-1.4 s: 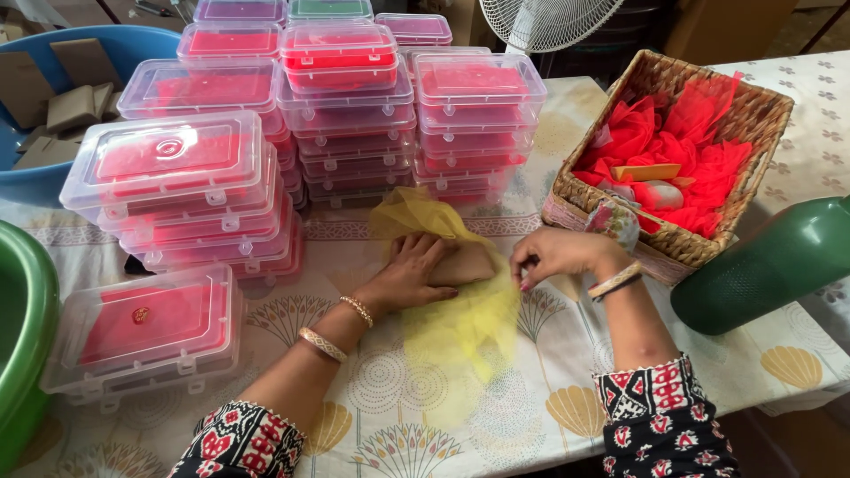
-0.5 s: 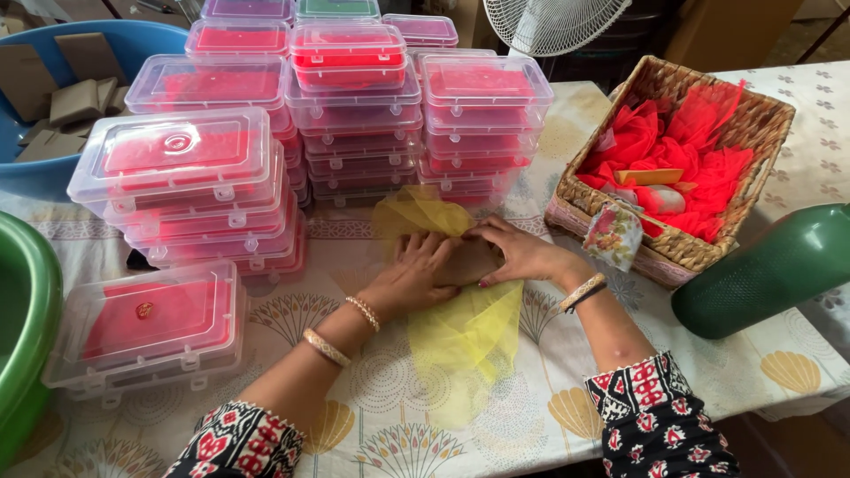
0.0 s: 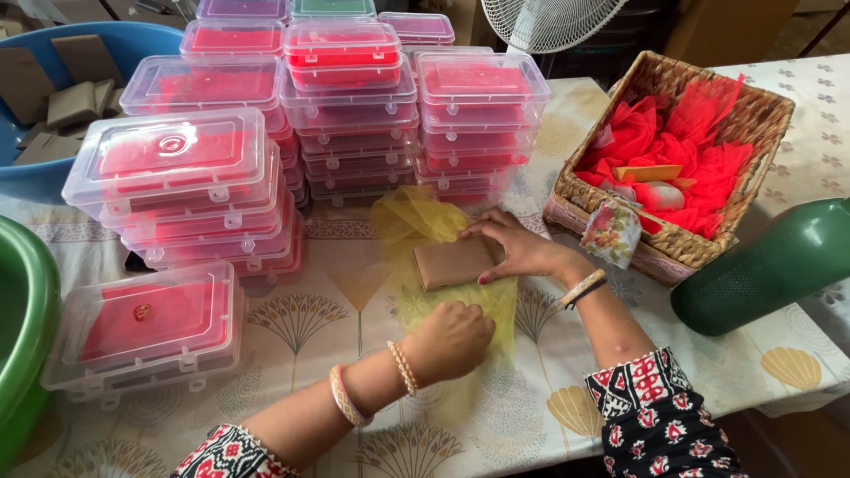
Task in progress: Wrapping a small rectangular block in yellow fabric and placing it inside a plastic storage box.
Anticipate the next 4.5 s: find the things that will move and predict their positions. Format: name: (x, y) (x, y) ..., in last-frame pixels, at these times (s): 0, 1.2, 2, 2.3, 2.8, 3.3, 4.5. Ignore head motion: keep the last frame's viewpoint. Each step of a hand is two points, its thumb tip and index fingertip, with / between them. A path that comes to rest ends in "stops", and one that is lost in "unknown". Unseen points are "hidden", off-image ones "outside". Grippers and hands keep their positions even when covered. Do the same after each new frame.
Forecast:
sheer yellow fabric: (449, 292) (438, 257) (419, 238) (436, 235) (449, 246) (443, 258) (448, 249)
left hand: (481, 344)/(475, 334) (430, 255)/(427, 228) (467, 282)/(472, 267) (466, 288)/(465, 257) (459, 307)/(465, 259) (453, 333)/(473, 279) (455, 328)/(473, 280)
right hand: (485, 288)/(464, 236) (472, 245)/(463, 228) (461, 242)/(460, 222) (470, 234)/(472, 208) (475, 231)/(480, 228) (476, 247)/(464, 229) (491, 227)/(484, 215)

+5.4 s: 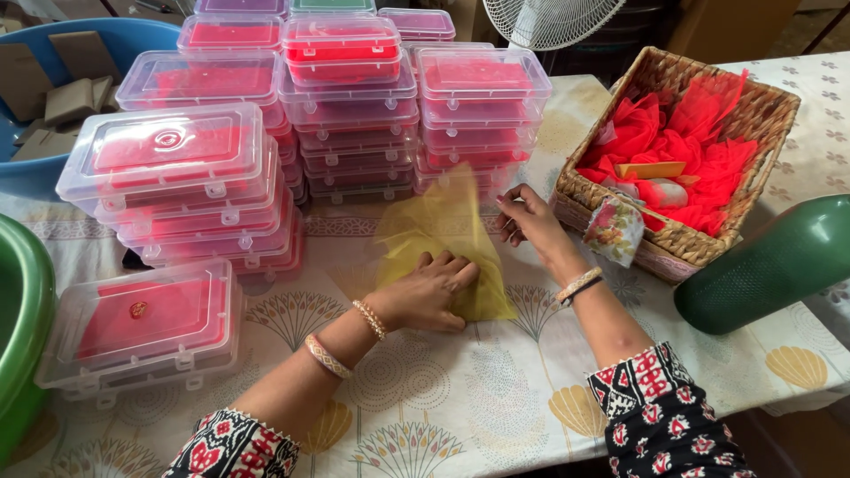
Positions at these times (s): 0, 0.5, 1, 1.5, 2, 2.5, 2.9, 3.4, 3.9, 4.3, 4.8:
sheer yellow fabric: (445, 242) (441, 258) (445, 257) (446, 252) (443, 256) (440, 248) (444, 247) (452, 248) (451, 245) (453, 255) (452, 254)
left hand: (456, 326)/(470, 281) (459, 325)/(469, 276) (459, 323)/(470, 277) (459, 324)/(472, 276) (460, 323)/(481, 263) (457, 328)/(468, 263) (454, 323)/(461, 267) (454, 304)/(457, 268) (461, 293)/(459, 269) stops
right hand: (504, 202)/(505, 205) (489, 243)/(490, 228) (500, 258)/(497, 247) (492, 241)/(497, 236) (487, 290)/(487, 270) (489, 298)/(475, 261) (488, 299)/(471, 261) (492, 287)/(472, 237) (480, 242)/(481, 223) (484, 253)/(477, 238) (502, 289)/(482, 263)

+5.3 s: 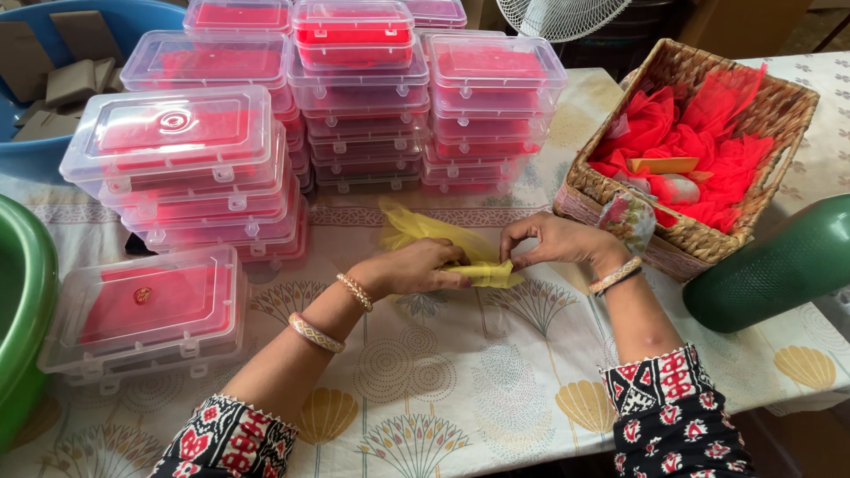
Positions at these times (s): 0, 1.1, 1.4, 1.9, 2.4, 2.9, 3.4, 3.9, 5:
sheer yellow fabric: (460, 250) (455, 240) (454, 241) (451, 228) stops
left hand: (471, 287)/(464, 265) (473, 289)/(463, 266) (471, 288)/(464, 266) (469, 287)/(464, 266) (470, 286)/(464, 266) (471, 280)/(463, 264) (468, 268)/(464, 255) stops
right hand: (515, 272)/(507, 262) (481, 234)/(478, 219) (480, 235)/(484, 230) (481, 226)/(489, 218) (488, 226)/(486, 205) (493, 212)/(492, 212) (491, 215)/(493, 204) (488, 217)/(488, 209) (487, 218)/(486, 216)

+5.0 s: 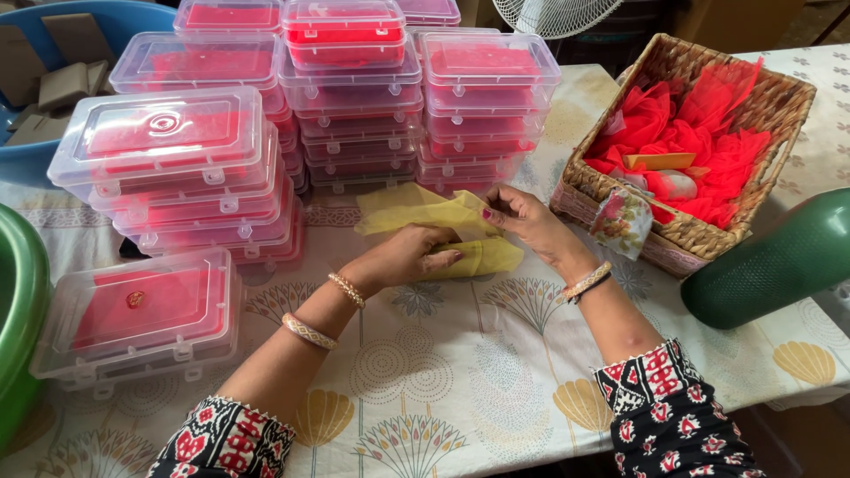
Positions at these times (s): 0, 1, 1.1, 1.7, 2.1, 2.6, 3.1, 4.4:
sheer yellow fabric: (449, 228) (459, 236) (459, 236) (457, 243) (443, 248) (442, 251) (450, 248) (451, 254)
left hand: (461, 259)/(456, 248) (459, 260)/(459, 246) (459, 260)/(463, 245) (454, 258)/(451, 245) (432, 231)/(412, 215) (432, 216)/(425, 210) (441, 264)/(442, 200) (446, 235)/(425, 238)
right hand: (483, 214)/(482, 213) (490, 229)/(491, 220) (490, 232)/(492, 220) (491, 242)/(477, 233) (486, 251)/(485, 243) (485, 248)/(486, 238) (481, 248)/(482, 223) (482, 256)/(471, 240)

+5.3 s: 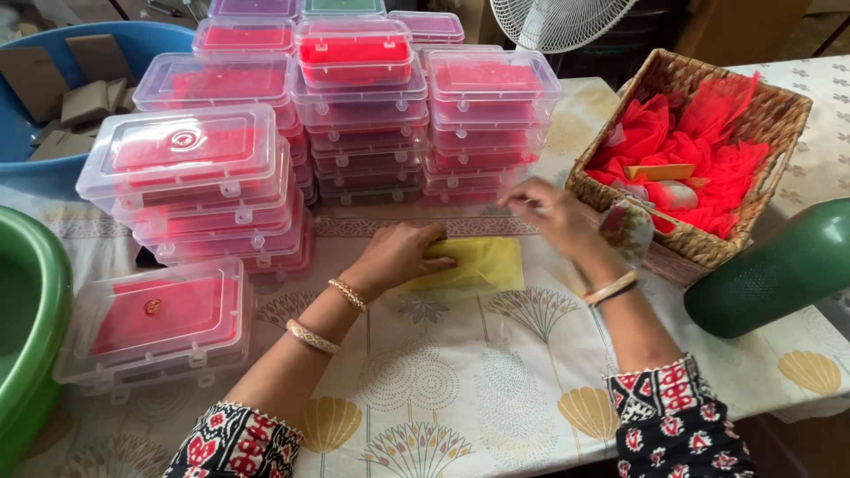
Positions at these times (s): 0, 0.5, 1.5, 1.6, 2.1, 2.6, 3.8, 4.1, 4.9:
sheer yellow fabric: (465, 263) (456, 257) (456, 245) (456, 246) (458, 246) (451, 245) (466, 245) (465, 245) (455, 242)
left hand: (454, 265)/(439, 243) (440, 282)/(424, 258) (413, 259)/(432, 249) (411, 260)/(431, 252) (421, 230)/(430, 221) (464, 278)/(446, 220) (464, 278)/(445, 222) (463, 276)/(446, 219) (425, 265)/(428, 208)
right hand: (511, 211)/(503, 207) (473, 279)/(473, 252) (491, 245)/(470, 231) (492, 246)/(471, 232) (500, 221)/(486, 213) (469, 250)/(469, 214) (500, 263)/(483, 220) (506, 247)/(490, 220) (490, 235)/(480, 217)

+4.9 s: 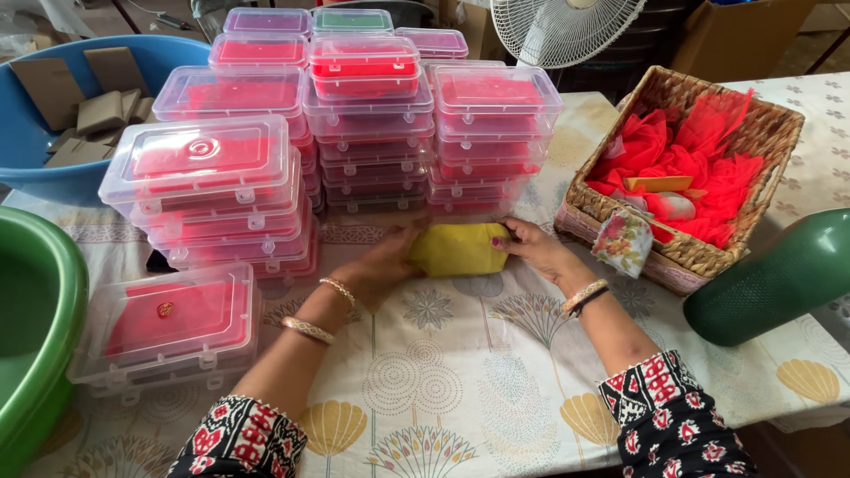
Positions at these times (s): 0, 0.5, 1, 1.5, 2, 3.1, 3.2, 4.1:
sheer yellow fabric: (460, 250) (460, 250) (460, 251) (458, 250) (455, 253) (441, 251) stops
left hand: (430, 271)/(434, 216) (418, 250)/(421, 238) (416, 243)/(425, 232) (433, 239)/(427, 231) (430, 242)/(417, 234) (335, 88)/(364, 62) (338, 86)/(363, 63) (396, 88)/(378, 64)

